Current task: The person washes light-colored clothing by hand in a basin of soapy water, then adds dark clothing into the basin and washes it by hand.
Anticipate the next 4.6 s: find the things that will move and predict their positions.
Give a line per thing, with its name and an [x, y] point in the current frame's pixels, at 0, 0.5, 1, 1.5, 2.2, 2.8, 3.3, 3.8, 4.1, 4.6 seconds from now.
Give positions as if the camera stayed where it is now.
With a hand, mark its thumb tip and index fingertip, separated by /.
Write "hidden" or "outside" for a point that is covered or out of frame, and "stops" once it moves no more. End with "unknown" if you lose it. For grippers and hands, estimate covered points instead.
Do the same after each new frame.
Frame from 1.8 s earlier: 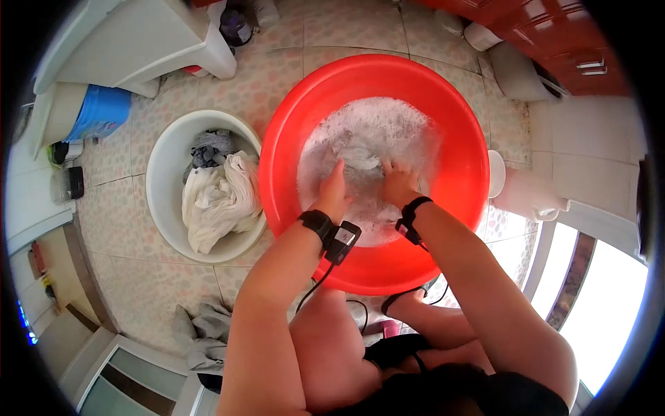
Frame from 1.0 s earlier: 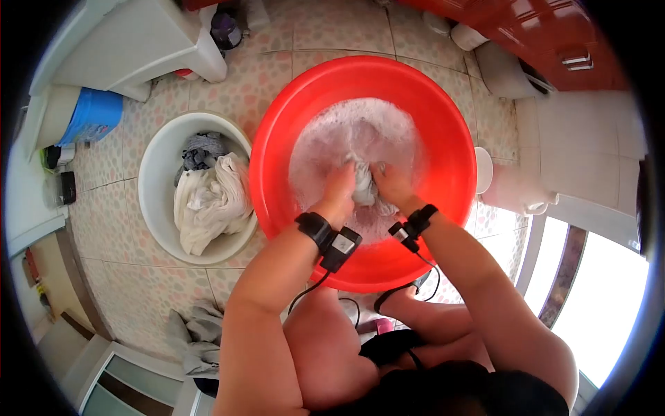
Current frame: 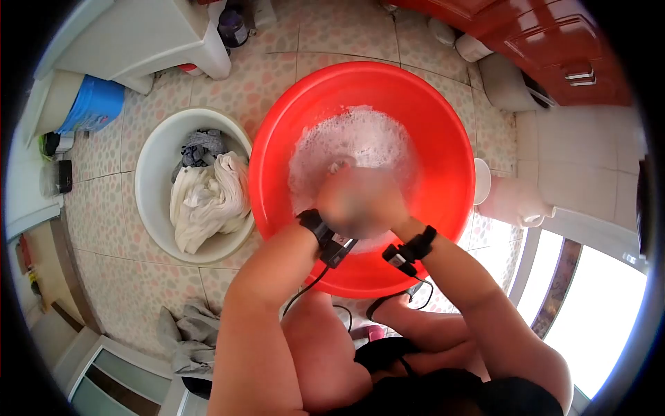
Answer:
light grey garment: [355, 185] [371, 174] [398, 156] [376, 160] [348, 175] [350, 173] [367, 171] [391, 176] [365, 172] [378, 176]
left hand: [350, 162]/[361, 172] [324, 163]/[313, 142] [306, 153]/[298, 136] [316, 160]/[295, 132] [348, 169]/[356, 186] [333, 161]/[339, 163] [330, 181]/[331, 190] [328, 177]/[333, 178] [331, 179]/[335, 180] [336, 178]/[340, 183]
right hand: [351, 195]/[350, 174] [422, 152]/[425, 147] [496, 143]/[493, 140] [439, 139]/[435, 130] [363, 195]/[370, 171] [376, 166]/[389, 155] [369, 204]/[362, 178] [417, 191]/[405, 168] [375, 178]/[385, 165] [402, 198]/[405, 167]

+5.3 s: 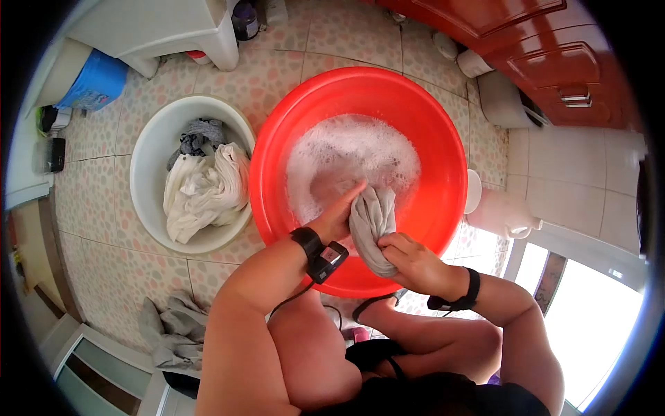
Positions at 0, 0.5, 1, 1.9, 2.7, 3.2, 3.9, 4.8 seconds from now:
light grey garment: [372, 227] [391, 192] [395, 194] [397, 192] [416, 208] [383, 193] [386, 193] [175, 140]
left hand: [363, 179]/[380, 194] [372, 173]/[394, 178] [390, 198]/[390, 193] [391, 193]/[405, 193] [421, 239]/[427, 224] [404, 223]/[403, 203] [393, 210]/[372, 187] [200, 128]/[184, 148]
right hand: [388, 267]/[382, 251] [416, 165]/[386, 167] [404, 163]/[383, 163] [430, 161]/[398, 156] [420, 179]/[404, 175] [373, 179]/[376, 173] [383, 162]/[383, 166] [415, 244]/[413, 231]

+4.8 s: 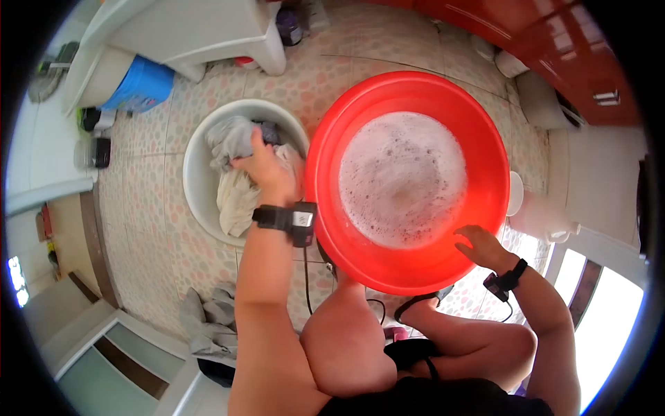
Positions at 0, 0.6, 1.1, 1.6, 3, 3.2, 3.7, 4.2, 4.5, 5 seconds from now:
black trousers: hidden hidden [478, 405] [470, 407] outside outside hidden hidden hidden hidden
left hand: [256, 128]/[240, 148] [345, 223]/[347, 218] [295, 274]/[302, 252] [270, 311]/[268, 282] [304, 181]/[298, 166] [293, 169]/[289, 158] [284, 247]/[281, 210] [273, 295]/[282, 265] [301, 350]/[312, 321] unknown
right hand: [459, 244]/[458, 232] [482, 260]/[481, 257] [534, 344]/[534, 339] [471, 392]/[473, 389] outside outside unknown

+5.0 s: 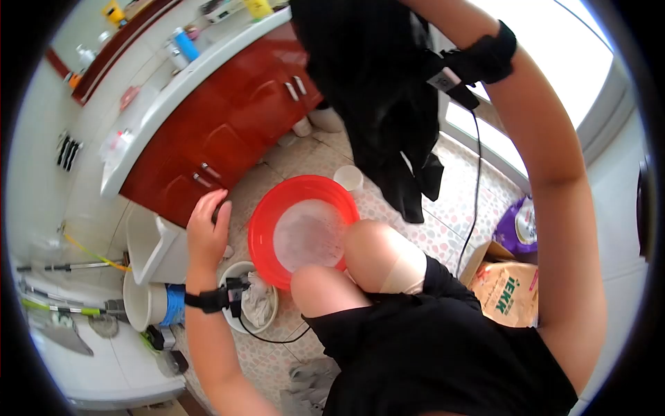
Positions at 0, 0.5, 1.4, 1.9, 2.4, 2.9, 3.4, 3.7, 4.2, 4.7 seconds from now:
black trousers: [379, 94] [281, 201] [308, 225] [214, 218] [221, 193] [224, 203] [206, 190] [258, 232] [299, 237] [299, 237]
left hand: [227, 203]/[224, 192] [237, 182]/[238, 163] [289, 201]/[271, 177] [116, 225]/[115, 224] [132, 162]/[136, 154] [133, 152]/[133, 145] [130, 155]/[133, 147] [227, 215]/[223, 206] [247, 229]/[244, 225] [242, 233]/[238, 230]
right hand: outside [261, 174]/[209, 170] [271, 190]/[265, 185] [372, 147]/[368, 144] [391, 165]/[390, 166] [418, 181]/[416, 184] [430, 188]/[427, 189] [475, 177]/[474, 177] [512, 212]/[511, 213] [477, 310]/[468, 298]

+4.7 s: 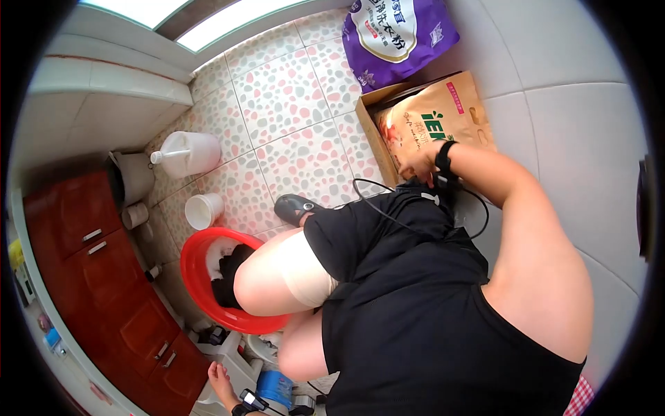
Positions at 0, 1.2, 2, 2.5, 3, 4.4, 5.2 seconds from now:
cream knit garment: hidden hidden [441, 314] [441, 314] [441, 314] [456, 364] [448, 326]
dark grey and olive garment: hidden hidden hidden [424, 341] [424, 341] [423, 364] [414, 358]
left hand: [218, 363]/[215, 360] [225, 365]/[224, 362] outside [437, 314]/[437, 314] [451, 291]/[429, 306] [466, 340]/[465, 341] [449, 313]/[439, 318]
right hand: [426, 180]/[404, 172] [463, 229]/[470, 230] [339, 122]/[345, 118] [302, 114]/[305, 106] [283, 117]/[286, 108] [295, 88]/[297, 81] [291, 100]/[293, 92]

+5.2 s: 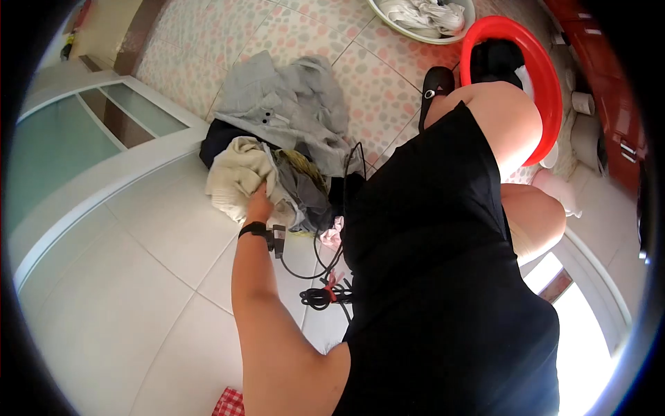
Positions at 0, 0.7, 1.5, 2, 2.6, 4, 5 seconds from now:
black trousers: [496, 62] [496, 62] [496, 62] [496, 62] [496, 62] [503, 67] [529, 78]
cream knit garment: [241, 177] [271, 181] [295, 194] stops
left hand: [266, 196]/[264, 175] [298, 195]/[285, 176] [274, 123]/[265, 118] unknown
right hand: [510, 290]/[508, 290] [523, 286]/[521, 286] [566, 287]/[564, 282] unknown

